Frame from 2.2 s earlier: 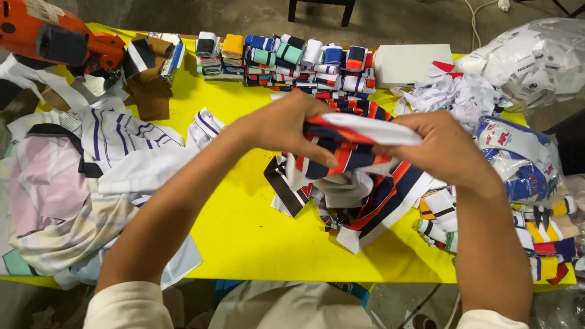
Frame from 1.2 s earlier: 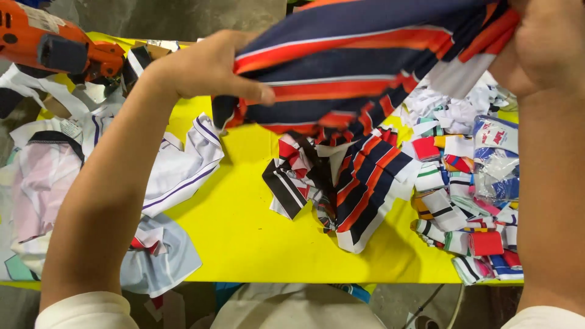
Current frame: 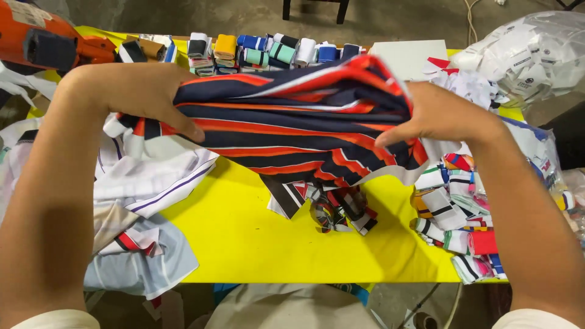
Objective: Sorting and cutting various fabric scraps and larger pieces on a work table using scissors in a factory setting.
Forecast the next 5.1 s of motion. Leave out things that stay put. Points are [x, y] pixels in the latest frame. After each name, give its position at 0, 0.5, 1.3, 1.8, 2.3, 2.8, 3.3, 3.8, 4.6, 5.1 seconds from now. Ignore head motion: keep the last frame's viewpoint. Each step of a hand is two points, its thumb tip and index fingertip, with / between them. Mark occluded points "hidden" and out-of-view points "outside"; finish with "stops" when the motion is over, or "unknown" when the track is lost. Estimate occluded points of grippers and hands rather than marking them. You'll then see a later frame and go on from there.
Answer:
navy and orange striped fabric: [288, 123] [174, 119] [228, 165] [244, 170] [232, 178] [238, 179] [224, 168] [227, 163] [225, 165] [234, 185]
large black tailor's scissors: [329, 206] [329, 206] [329, 206] [329, 206] [329, 206] [329, 206] [329, 206] [329, 206] [328, 160] [328, 141]
left hand: [200, 129]/[208, 103] [65, 29]/[79, 19] [192, 63]/[184, 51] [264, 131]/[261, 98] [240, 169]/[235, 167] [241, 102]/[244, 94] [323, 204]/[324, 163] [244, 252]/[272, 192] [317, 194]/[320, 166] [306, 148]/[308, 142]
right hand: [377, 139]/[372, 115] [275, 189]/[255, 180] [312, 160]/[321, 176] [348, 171]/[351, 157] [327, 170]/[337, 159] [337, 172]/[342, 175] [340, 161]/[348, 151] [332, 186]/[342, 195] [336, 197]/[346, 187] [351, 179]/[348, 182]

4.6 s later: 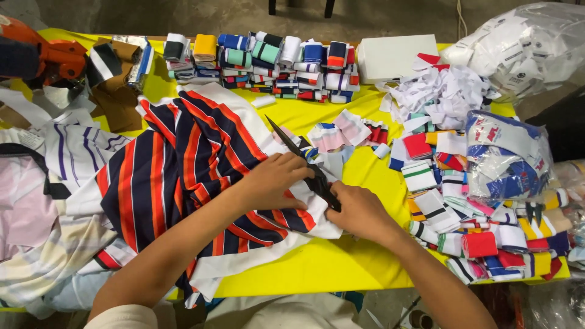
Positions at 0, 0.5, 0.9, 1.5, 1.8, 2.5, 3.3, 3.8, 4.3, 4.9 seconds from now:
navy and orange striped fabric: [206, 178] [214, 201] [209, 199] [223, 188] [227, 189] [207, 188] [204, 178] [206, 177] [209, 178] [227, 183]
large black tailor's scissors: [311, 174] [310, 154] [323, 170] [362, 127] [374, 118] [375, 86] [382, 92] [410, 91] [382, 118] [348, 141]
left hand: [305, 204]/[307, 174] [290, 158]/[293, 151] [295, 144]/[298, 134] [317, 108]/[309, 123] [337, 134]/[331, 136] [340, 226]/[331, 243] [282, 157]/[295, 164] [298, 154]/[306, 163] [263, 192]/[258, 158] [225, 176]/[228, 155]
right hand: [323, 207]/[334, 196] [338, 188]/[336, 191] [335, 174]/[341, 191] [336, 193]/[344, 164] [329, 183]/[346, 161] [341, 151]/[352, 135] [323, 142]/[341, 131] [347, 138]/[362, 125] [368, 163]/[379, 148] [349, 180]/[351, 153]

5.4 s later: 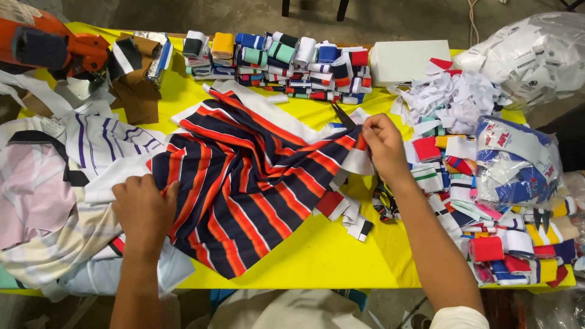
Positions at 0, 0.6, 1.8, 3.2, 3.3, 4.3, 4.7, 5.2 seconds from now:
navy and orange striped fabric: [247, 178] [278, 177] [271, 182] [322, 184] [314, 183] [349, 168] [305, 169] [308, 161]
small navy and orange fabric roll: [341, 72] [345, 74] [315, 55] stops
left hand: [177, 182]/[151, 180] [241, 173]/[243, 162] [210, 161]/[218, 147] [316, 157]/[333, 142] [300, 147]/[315, 128] [267, 224]/[255, 223] [301, 229]/[295, 220] [290, 152]/[293, 151]
right hand: [363, 131]/[361, 131] [338, 80]/[351, 76] [307, 151]/[303, 147] [316, 170]/[314, 159] [324, 175]/[335, 167] [505, 41]/[512, 48] [267, 93]/[249, 58] [386, 141]/[396, 149]

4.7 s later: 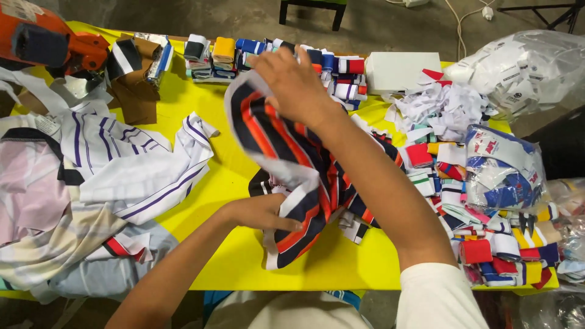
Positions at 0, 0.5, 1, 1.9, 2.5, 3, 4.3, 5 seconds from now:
navy and orange striped fabric: [306, 169] [308, 162] [308, 157] [316, 130] [315, 105] [324, 93] [301, 95] [309, 98]
large black tailor's scissors: hidden hidden hidden [377, 169] [385, 188] [344, 217] [301, 155] [300, 154]
left hand: [302, 227]/[296, 219] [291, 153]/[294, 152] [305, 197]/[297, 187] [279, 139]/[264, 147] [264, 57]/[281, 64] [305, 54]/[296, 36] [279, 112]/[253, 68] [284, 112]/[255, 66]
right hand: [270, 95]/[254, 60] [383, 144]/[392, 151] [384, 164]/[383, 163] [380, 200]/[389, 185] [412, 209]/[399, 222] [351, 246]/[345, 256] [299, 208]/[301, 188] [304, 209]/[303, 187]

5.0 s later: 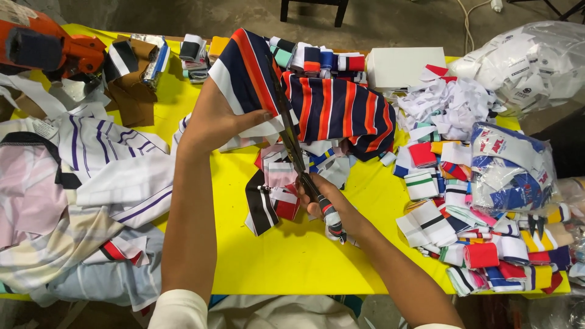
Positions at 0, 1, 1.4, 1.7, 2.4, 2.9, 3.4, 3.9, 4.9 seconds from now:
large black tailor's scissors: [295, 155] [295, 153] [295, 150] [295, 149] [293, 148] [293, 147] [294, 147] [295, 147] [325, 180]
left hand: [275, 113]/[245, 66] [283, 104]/[244, 57] [280, 103]/[241, 62] [277, 103]/[241, 62] [271, 108]/[242, 57] [272, 108]/[241, 55] [274, 110]/[240, 56] [272, 108]/[236, 57] [259, 106]/[233, 54]
right hand: [299, 213]/[299, 190] [296, 206]/[301, 195] [299, 214]/[304, 196] [299, 204]/[303, 196] [298, 197]/[306, 198] [298, 196]/[304, 198] [297, 196]/[306, 198] [296, 196]/[306, 199] [328, 220]/[332, 202]

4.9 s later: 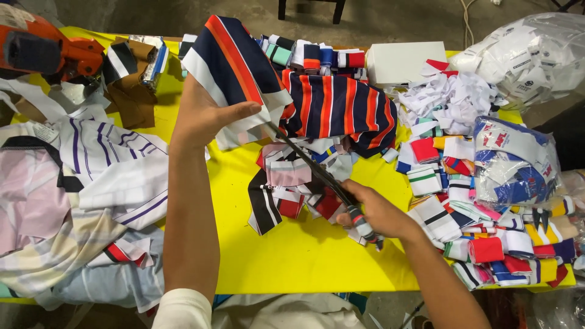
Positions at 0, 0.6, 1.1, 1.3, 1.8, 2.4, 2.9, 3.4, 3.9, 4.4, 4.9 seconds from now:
navy and orange striped fabric: [292, 93] [305, 97] [312, 107] [310, 98] [310, 112] [310, 110] [307, 108] [302, 104] [302, 102] [309, 105] [307, 103]
large black tailor's scissors: [327, 178] [313, 169] [313, 169] [313, 169] [314, 168] [326, 176] [336, 163] [320, 182] [321, 181] [316, 172] [293, 132]
left hand: [260, 105]/[232, 54] [298, 130]/[286, 72] [299, 89]/[301, 92] [299, 99]/[297, 99] [232, 95]/[240, 96] [238, 107]/[242, 101] [226, 91]/[228, 86] [232, 78]/[227, 69] [254, 91]/[231, 70] [276, 112]/[245, 76] [278, 114]/[243, 69]
right hand: [332, 218]/[334, 200] [320, 147]/[334, 100] [352, 95]/[343, 91] [349, 110]/[340, 92] [353, 195]/[344, 171] [349, 199]/[343, 187] [354, 219]/[347, 206] [340, 243]/[331, 229] [342, 234]/[329, 224] [322, 208]/[320, 210] [322, 171]/[308, 171]

